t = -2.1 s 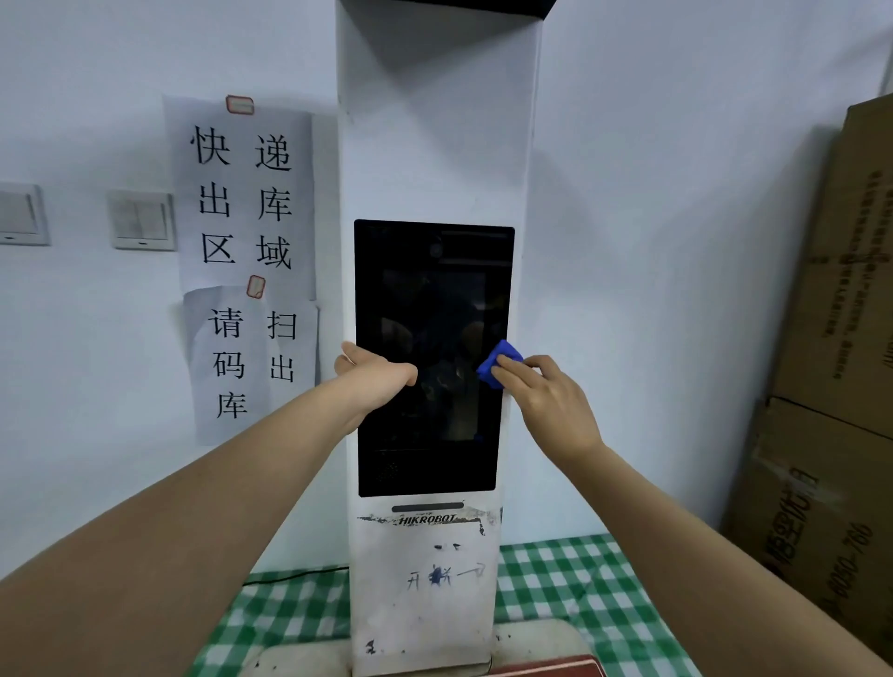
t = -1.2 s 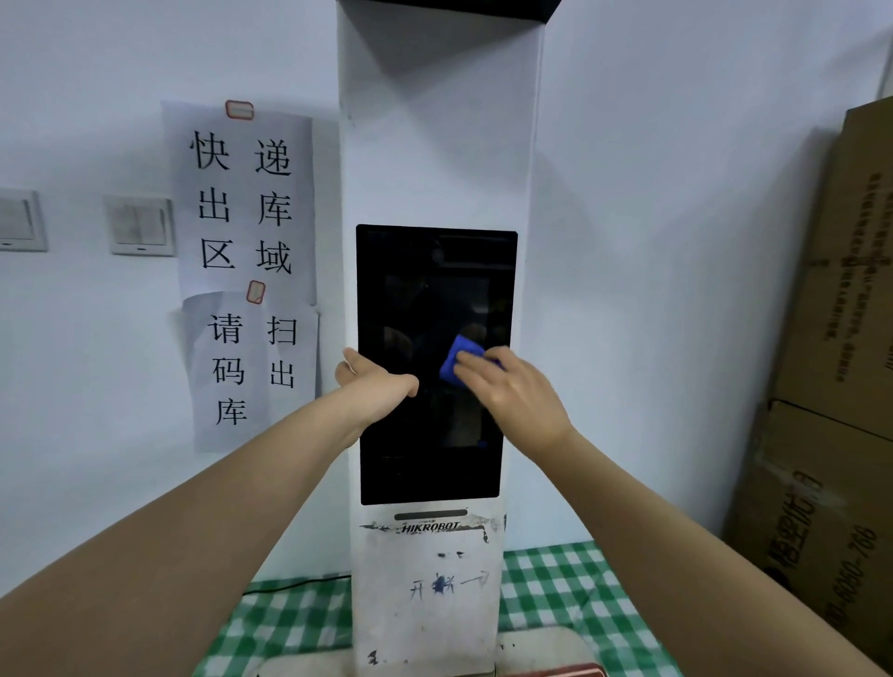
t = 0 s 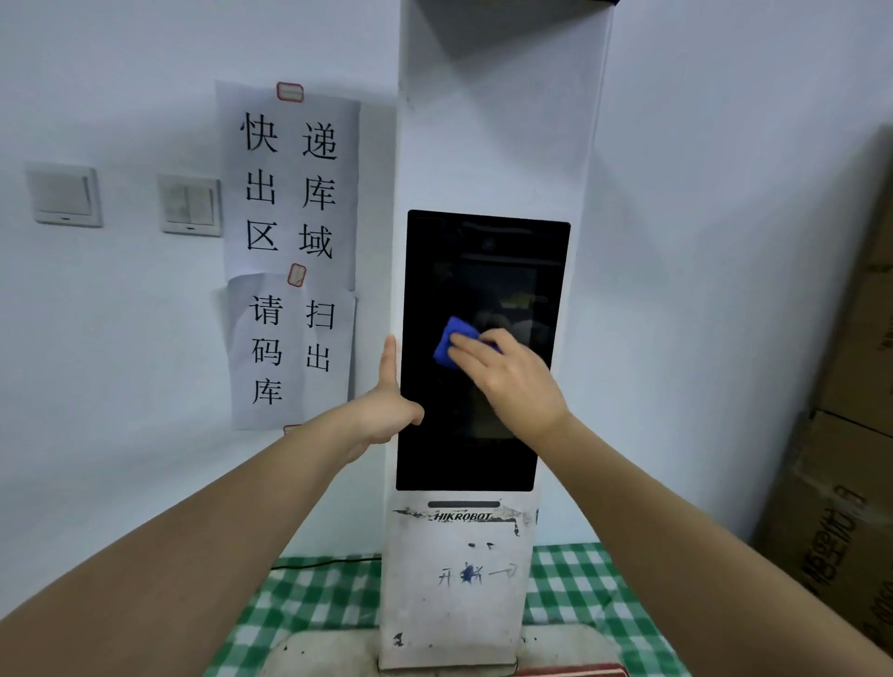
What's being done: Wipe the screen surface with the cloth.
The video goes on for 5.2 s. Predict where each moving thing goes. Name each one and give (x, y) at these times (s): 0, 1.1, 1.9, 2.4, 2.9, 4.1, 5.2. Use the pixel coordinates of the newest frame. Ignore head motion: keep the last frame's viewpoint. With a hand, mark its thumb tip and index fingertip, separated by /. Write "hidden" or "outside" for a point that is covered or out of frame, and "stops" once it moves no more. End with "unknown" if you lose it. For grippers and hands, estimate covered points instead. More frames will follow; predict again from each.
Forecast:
blue cloth: (455, 342) (397, 391) (446, 378) (465, 367) (481, 366) (514, 357) (525, 399)
left hand: (419, 416)/(391, 334) (385, 431)/(364, 392) (408, 431)/(380, 371) (420, 423)/(386, 365) (425, 420)/(384, 363) (436, 414)/(385, 370) (444, 408)/(387, 356)
right hand: (492, 381)/(464, 349) (432, 420)/(407, 399) (480, 407)/(455, 385) (500, 403)/(471, 375) (517, 410)/(488, 378) (553, 391)/(523, 367) (561, 425)/(533, 409)

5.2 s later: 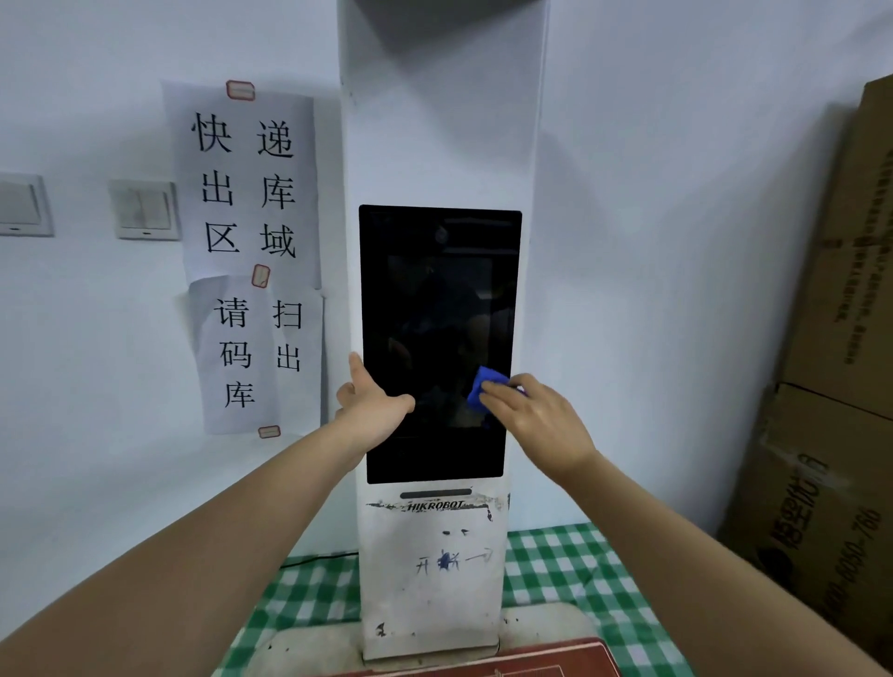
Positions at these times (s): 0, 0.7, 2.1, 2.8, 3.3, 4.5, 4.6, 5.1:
blue cloth: (487, 388) (507, 376) (506, 384) (458, 425) (436, 418) (402, 402) (405, 368) (393, 373)
left hand: (405, 401)/(348, 353) (406, 403)/(350, 352) (393, 412)/(349, 368) (390, 419)/(349, 368) (389, 432)/(348, 368) (381, 441)/(350, 371) (380, 440)/(352, 369) (376, 447)/(348, 370)
right hand: (523, 411)/(495, 397) (545, 428)/(513, 388) (517, 414)/(509, 382) (487, 469)/(463, 423) (462, 456)/(440, 417) (427, 437)/(410, 399) (425, 406)/(412, 370) (412, 415)/(401, 373)

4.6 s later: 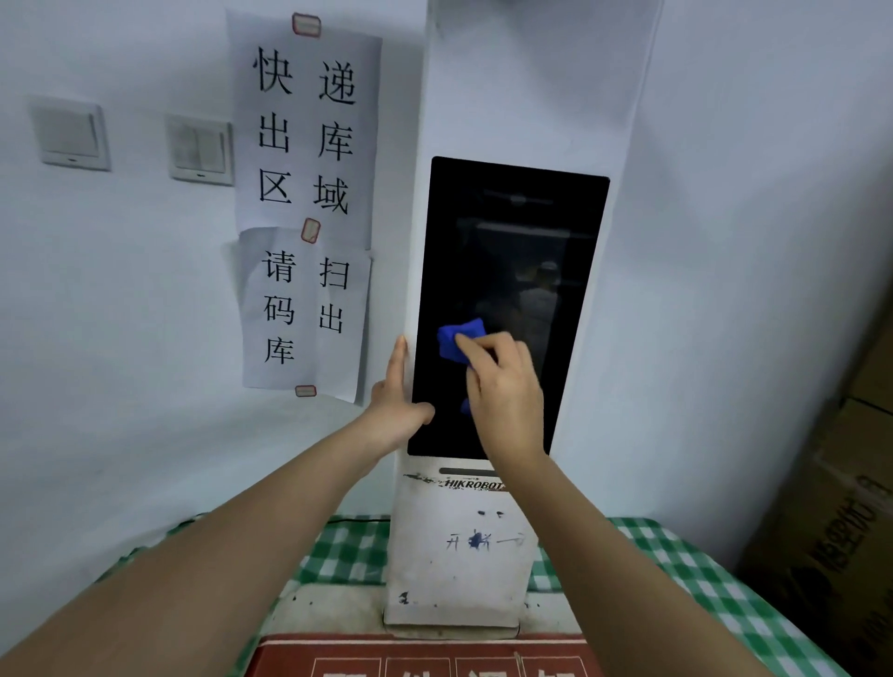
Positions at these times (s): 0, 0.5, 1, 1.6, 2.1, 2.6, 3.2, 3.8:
blue cloth: (460, 339) (447, 343) (423, 347) (435, 356) (436, 366) (442, 368) (470, 361) (496, 383)
left hand: (429, 411)/(404, 335) (425, 418)/(400, 336) (412, 433)/(394, 389) (406, 446)/(388, 415) (409, 445)/(383, 404) (419, 434)/(393, 368) (430, 439)/(395, 369) (447, 426)/(399, 361)
right hand: (478, 382)/(469, 341) (463, 389)/(456, 344) (448, 402)/(432, 353) (461, 414)/(442, 359) (466, 422)/(443, 369) (470, 417)/(450, 370) (496, 406)/(478, 360) (527, 422)/(503, 379)

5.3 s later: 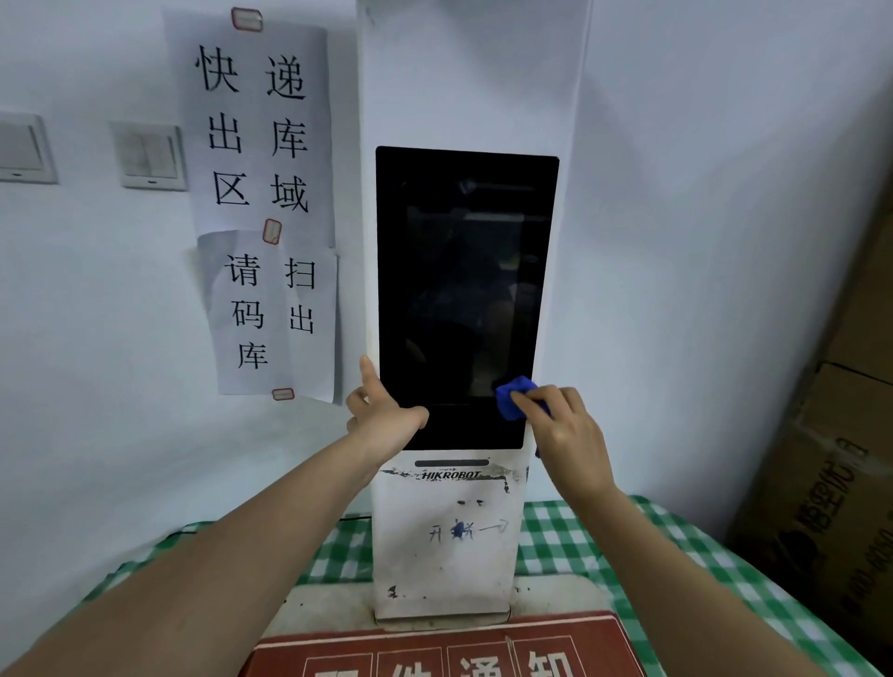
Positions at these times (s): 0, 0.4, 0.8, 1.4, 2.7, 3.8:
blue cloth: (516, 398) (526, 378) (523, 382) (519, 385) (493, 400) (458, 395)
left hand: (418, 417)/(361, 359) (415, 420)/(365, 356) (416, 421)/(359, 357) (417, 420)/(358, 357) (419, 424)/(360, 359) (404, 433)/(362, 359)
right hand: (559, 445)/(525, 396) (563, 434)/(536, 376) (567, 436)/(537, 380) (544, 430)/(529, 385) (519, 445)/(497, 399) (485, 435)/(461, 390)

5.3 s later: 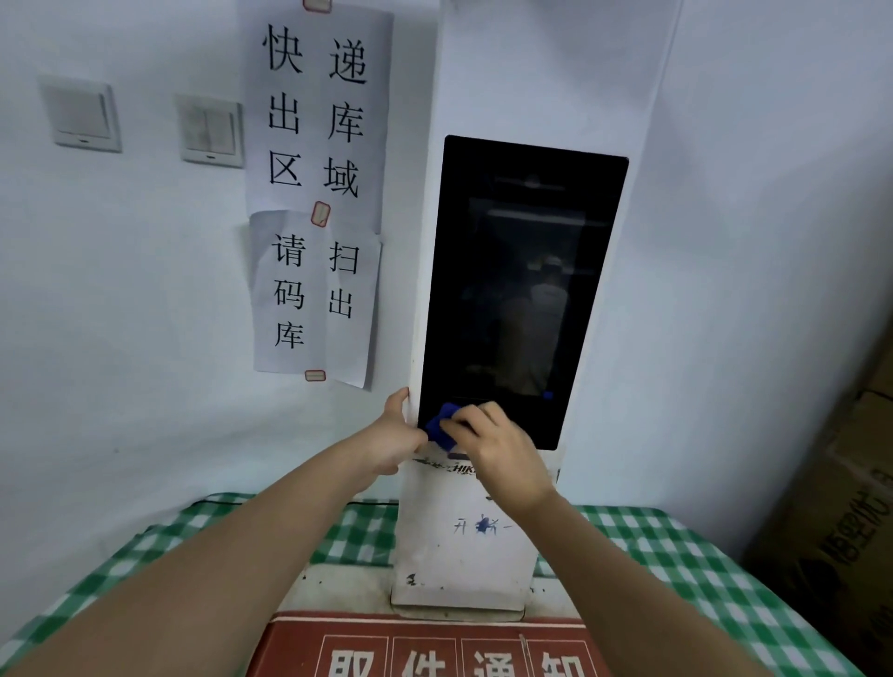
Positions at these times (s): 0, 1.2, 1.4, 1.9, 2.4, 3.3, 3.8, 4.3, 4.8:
blue cloth: (445, 426) (427, 415) (428, 372) (417, 378) (438, 412) (478, 438) (506, 417) (542, 386) (561, 378)
left hand: (423, 442)/(409, 386) (418, 443)/(406, 389) (416, 438)/(396, 393) (412, 436)/(388, 392) (425, 438)/(397, 390) (437, 434)/(406, 391) (451, 421)/(399, 378) stops
right hand: (481, 456)/(452, 422) (464, 447)/(436, 414) (461, 426)/(436, 373) (459, 418)/(429, 377) (469, 436)/(443, 409) (514, 474)/(485, 441) (540, 451)/(510, 416) (567, 426)/(549, 382) (598, 424)/(573, 376)

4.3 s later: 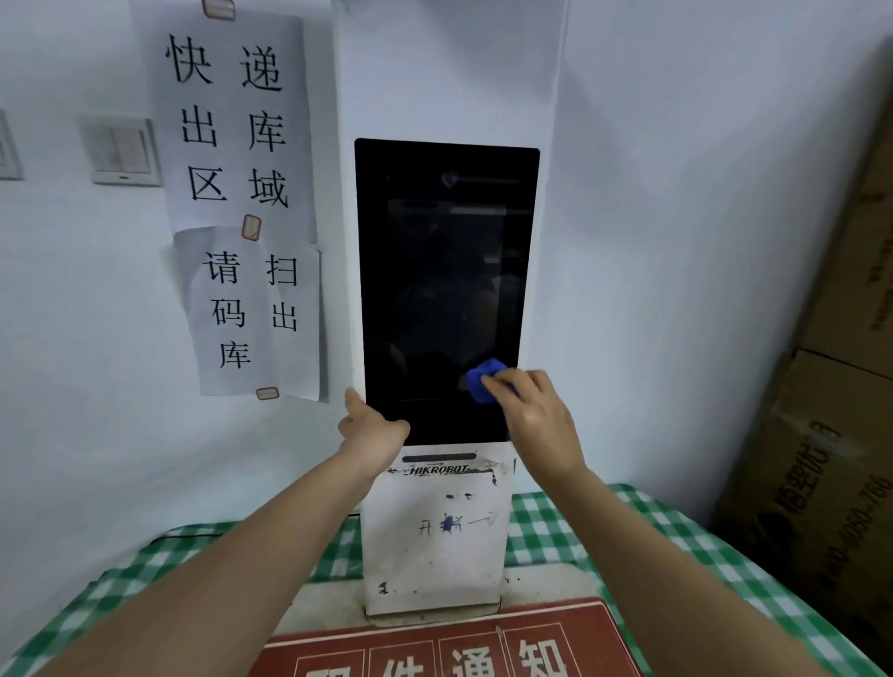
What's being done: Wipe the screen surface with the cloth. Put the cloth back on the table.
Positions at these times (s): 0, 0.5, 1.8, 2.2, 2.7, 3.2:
blue cloth: (486, 380) (503, 369) (556, 556) (648, 555) (700, 617) (665, 631)
left hand: (398, 427)/(350, 389) (398, 427)/(347, 389) (542, 517)/(557, 531) (607, 547)/(592, 515) (655, 602)/(664, 594) (652, 622)/(660, 620)
right hand: (514, 416)/(491, 375) (543, 411)/(514, 366) (557, 499)/(553, 487) (699, 520)/(697, 501) (727, 587)/(692, 580) (684, 616)/(662, 609)

